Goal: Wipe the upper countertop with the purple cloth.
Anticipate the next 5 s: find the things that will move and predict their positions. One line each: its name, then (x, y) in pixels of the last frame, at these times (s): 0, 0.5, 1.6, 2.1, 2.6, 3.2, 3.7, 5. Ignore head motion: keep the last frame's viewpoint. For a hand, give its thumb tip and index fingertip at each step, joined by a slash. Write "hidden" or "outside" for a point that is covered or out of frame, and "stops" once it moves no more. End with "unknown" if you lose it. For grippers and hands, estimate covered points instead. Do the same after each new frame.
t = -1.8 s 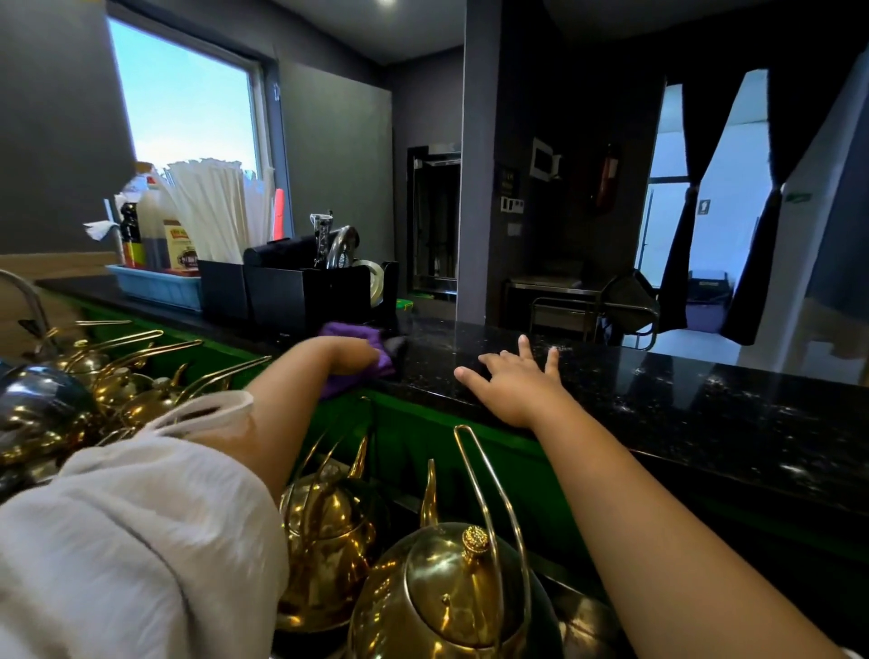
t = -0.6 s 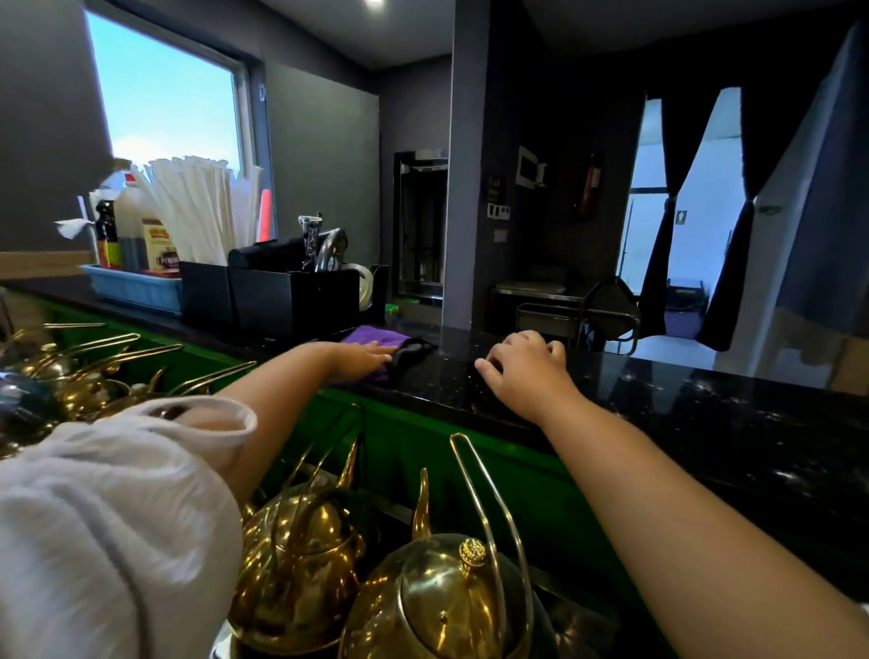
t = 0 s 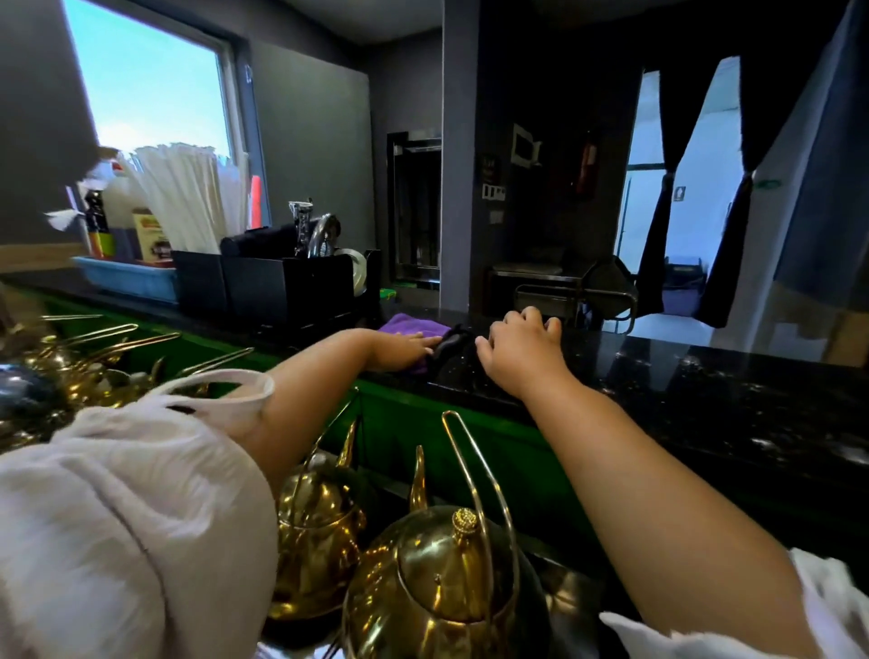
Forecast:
purple cloth: (414, 333) (377, 325) (412, 322) (435, 322) (458, 322) (423, 330) (438, 333) (469, 325)
left hand: (433, 353)/(442, 336) (399, 341)/(396, 328) (430, 338)/(434, 332) (423, 317)/(410, 320) (470, 338)/(474, 331) (452, 345)/(442, 331) (454, 355)/(454, 341) (491, 344)/(482, 330)
right hand: (480, 334)/(493, 338) (495, 338)/(511, 346) (477, 360)/(491, 344) (482, 358)/(482, 339) (489, 352)/(493, 338) (602, 375)/(611, 355) (602, 378)/(611, 361) (568, 372)/(578, 352)

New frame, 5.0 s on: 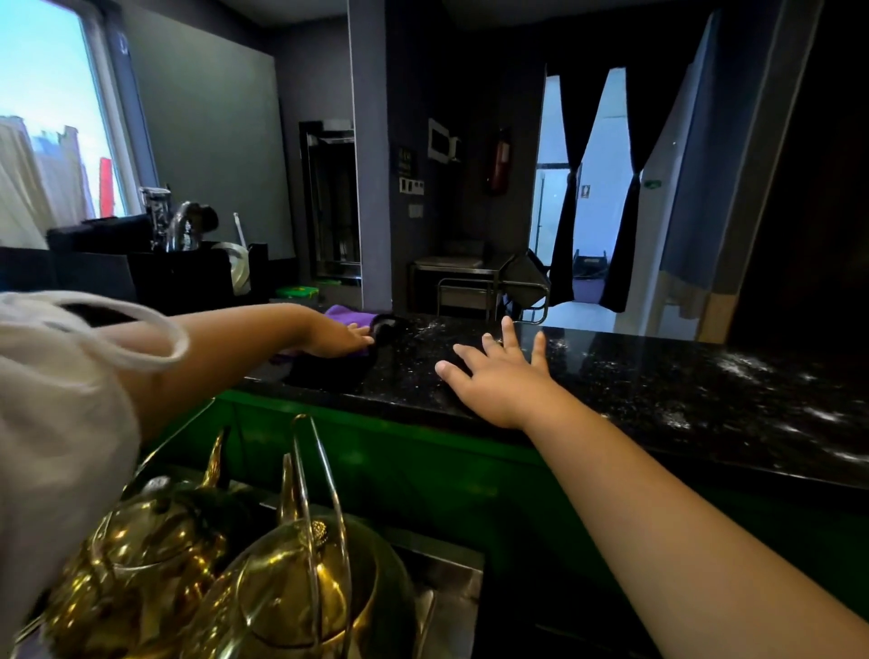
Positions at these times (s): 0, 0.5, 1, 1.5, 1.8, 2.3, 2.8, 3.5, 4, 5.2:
purple cloth: (350, 319) (415, 311) (412, 332) (428, 353) (448, 360) (466, 363) (418, 349) (432, 331) (462, 344) (508, 342)
left hand: (372, 337)/(367, 324) (429, 322)/(409, 318) (427, 355)/(431, 341) (457, 385)/(463, 368) (455, 396)/(466, 367) (516, 402)/(506, 378) (476, 358)/(458, 342) (473, 343)/(448, 336) (509, 369)/(482, 344) (536, 370)/(543, 361)
right hand: (438, 361)/(455, 341) (444, 359)/(454, 342) (471, 340)/(473, 349) (577, 364)/(590, 330) (583, 366)/(598, 341) (587, 358)/(586, 342) (592, 375)/(588, 354) (591, 373)/(587, 357) (585, 381)/(592, 359) (617, 359)/(623, 371)

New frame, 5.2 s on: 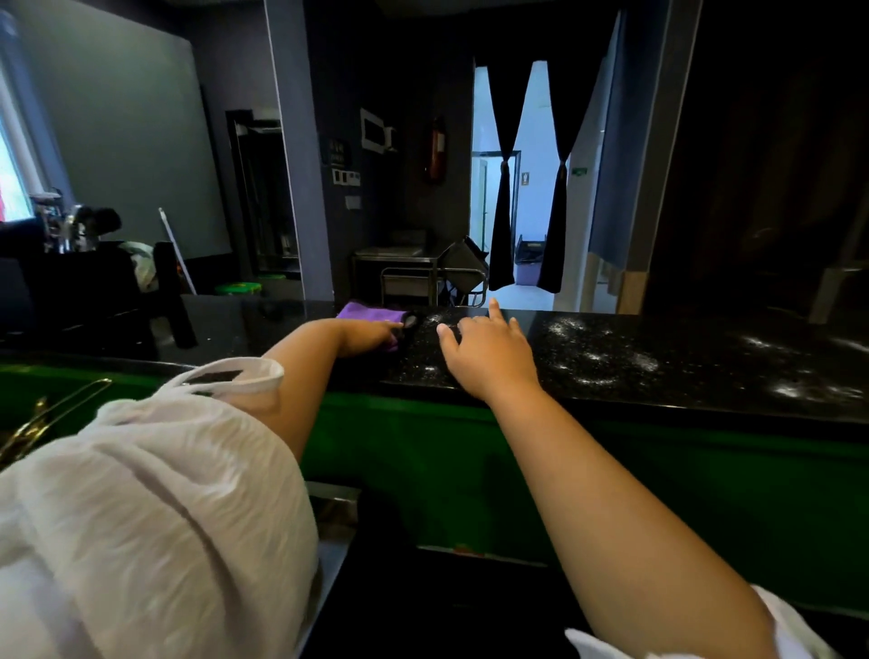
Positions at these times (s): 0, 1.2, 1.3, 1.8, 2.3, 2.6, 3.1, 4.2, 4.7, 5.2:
purple cloth: (372, 318) (412, 345) (403, 341) (445, 347) (448, 352) (344, 344) (399, 344) (345, 341) (419, 326) (411, 311)
left hand: (392, 339)/(406, 333) (468, 359)/(466, 342) (452, 356)/(453, 339) (497, 366)/(501, 347) (496, 370)/(505, 350) (380, 358)/(383, 349) (448, 363)/(451, 346) (381, 358)/(381, 342) (438, 351)/(445, 336) (442, 332)/(438, 318)
right hand: (444, 325)/(463, 336) (528, 332)/(536, 308) (529, 332)/(537, 308) (534, 330)/(540, 306) (531, 333)/(541, 311) (523, 338)/(541, 317) (519, 339)/(536, 322) (477, 336)/(504, 301) (481, 332)/(503, 302) (486, 331)/(505, 305)

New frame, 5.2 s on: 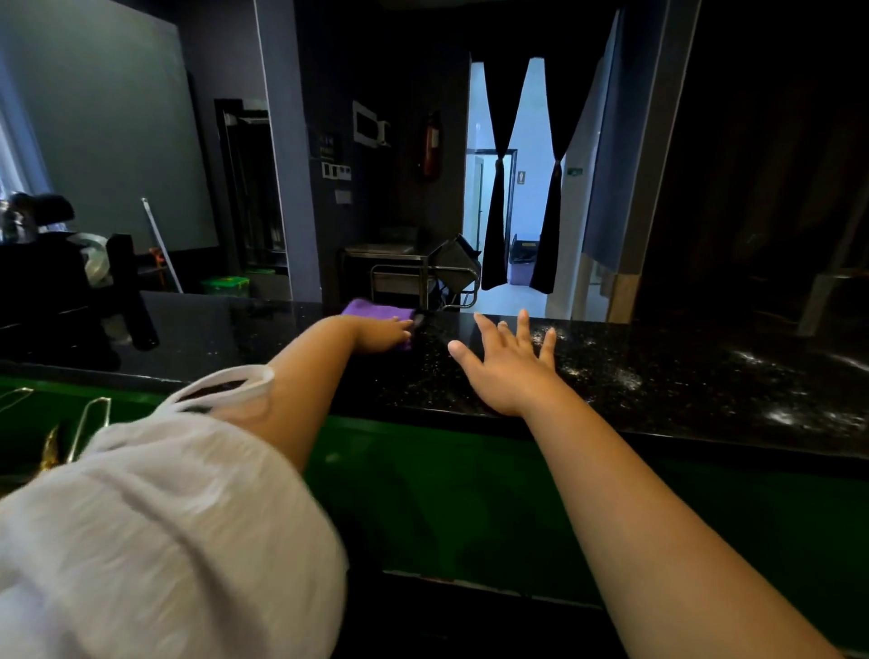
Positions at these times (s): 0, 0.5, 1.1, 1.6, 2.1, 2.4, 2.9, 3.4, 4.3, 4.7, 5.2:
purple cloth: (377, 315) (306, 303) (404, 320) (373, 362) (367, 364) (361, 362) (483, 379) (510, 372) (410, 383) (507, 394) (343, 369)
left hand: (409, 340)/(408, 324) (361, 328)/(342, 320) (424, 343)/(429, 329) (404, 384)/(410, 366) (418, 383)/(423, 362) (418, 378)/(412, 351) (558, 398)/(540, 370) (587, 388)/(569, 366) (464, 388)/(455, 366) (585, 419)/(576, 380) (391, 391)/(389, 366)
right hand: (452, 342)/(477, 313) (446, 347)/(469, 317) (460, 331)/(486, 308) (495, 392)/(517, 350) (596, 384)/(625, 328) (614, 380)/(630, 326) (616, 376)/(620, 332) (618, 371)/(623, 327) (626, 371)/(626, 332) (620, 374)/(626, 334) (558, 359)/(561, 341)

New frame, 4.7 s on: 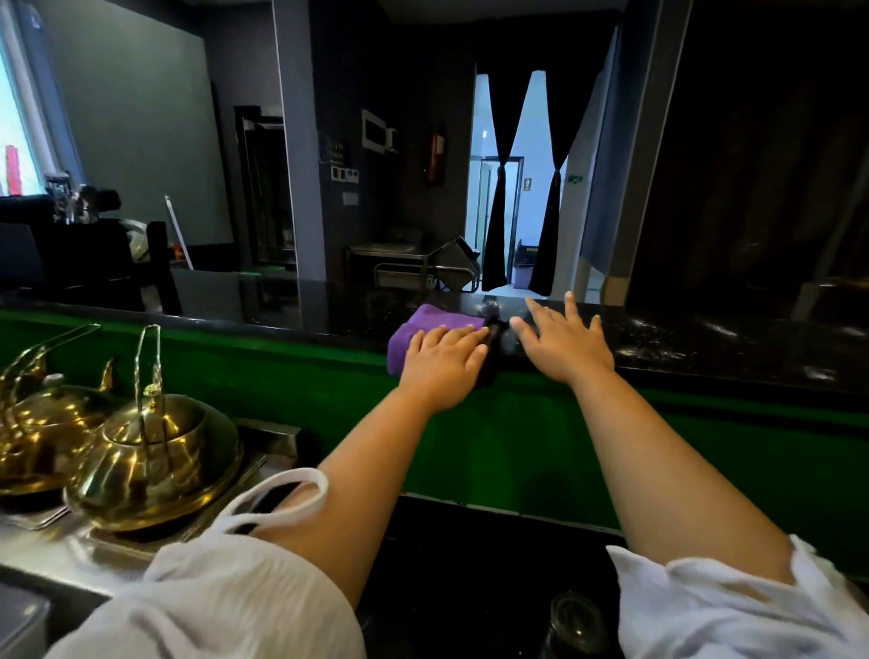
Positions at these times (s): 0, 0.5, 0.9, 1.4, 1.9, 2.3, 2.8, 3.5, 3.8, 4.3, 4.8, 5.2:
purple cloth: (433, 330) (323, 315) (364, 301) (359, 294) (369, 290) (425, 283) (422, 297) (423, 323) (410, 322) (400, 324) stops
left hand: (483, 346)/(486, 323) (356, 331)/(359, 317) (397, 315)/(397, 305) (395, 306)/(390, 299) (394, 305)/(389, 296) (433, 288)/(429, 284) (445, 314)/(445, 309) (464, 334)/(466, 316) (457, 328)/(451, 313) (444, 329)/(441, 316) stops
right hand: (515, 319)/(531, 296) (475, 310)/(486, 302) (481, 311)/(501, 300) (473, 313)/(494, 304) (472, 315)/(484, 301) (472, 310)/(481, 294) (493, 306)/(508, 297) (566, 333)/(570, 314) (568, 331)/(569, 315) (575, 332)/(577, 314) (579, 337)/(575, 306) (628, 333)/(629, 304)

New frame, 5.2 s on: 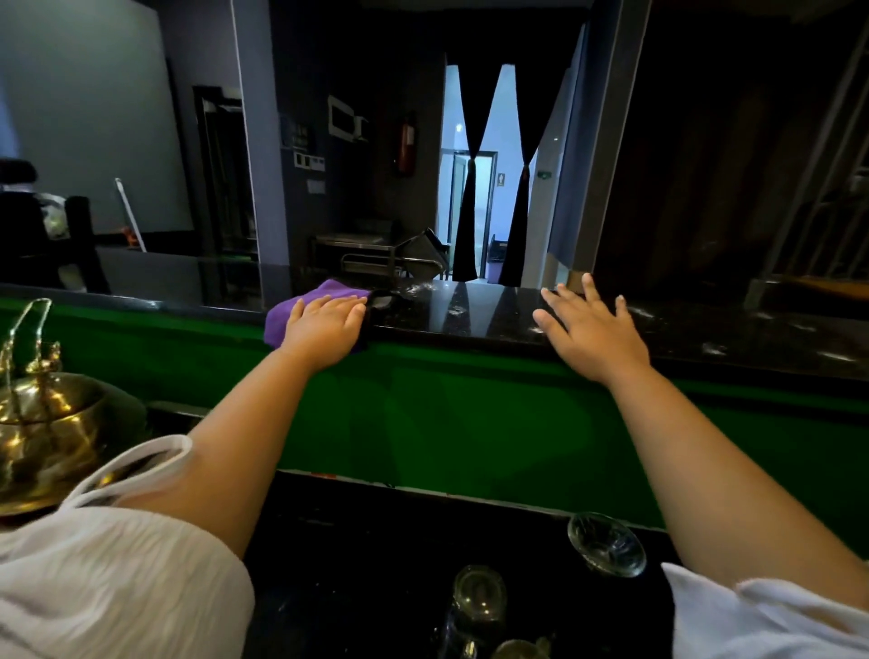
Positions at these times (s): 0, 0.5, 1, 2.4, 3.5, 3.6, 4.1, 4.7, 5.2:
purple cloth: (318, 303) (431, 313) (446, 308) (336, 303) (354, 289) (347, 292) (349, 275) (354, 270) (370, 276)
left hand: (358, 304)/(363, 292) (479, 320)/(477, 305) (494, 315)/(491, 309) (379, 313)/(380, 302) (392, 299)/(390, 291) (388, 306)/(385, 295) (382, 290)/(377, 283) (377, 286)/(373, 280) (386, 293)/(387, 282)
right hand: (538, 310)/(545, 284) (550, 305)/(551, 282) (547, 307)/(550, 283) (448, 305)/(455, 277) (443, 295)/(466, 288) (442, 294)/(464, 287) (450, 295)/(463, 283) (455, 293)/(462, 281) (455, 291)/(463, 274)

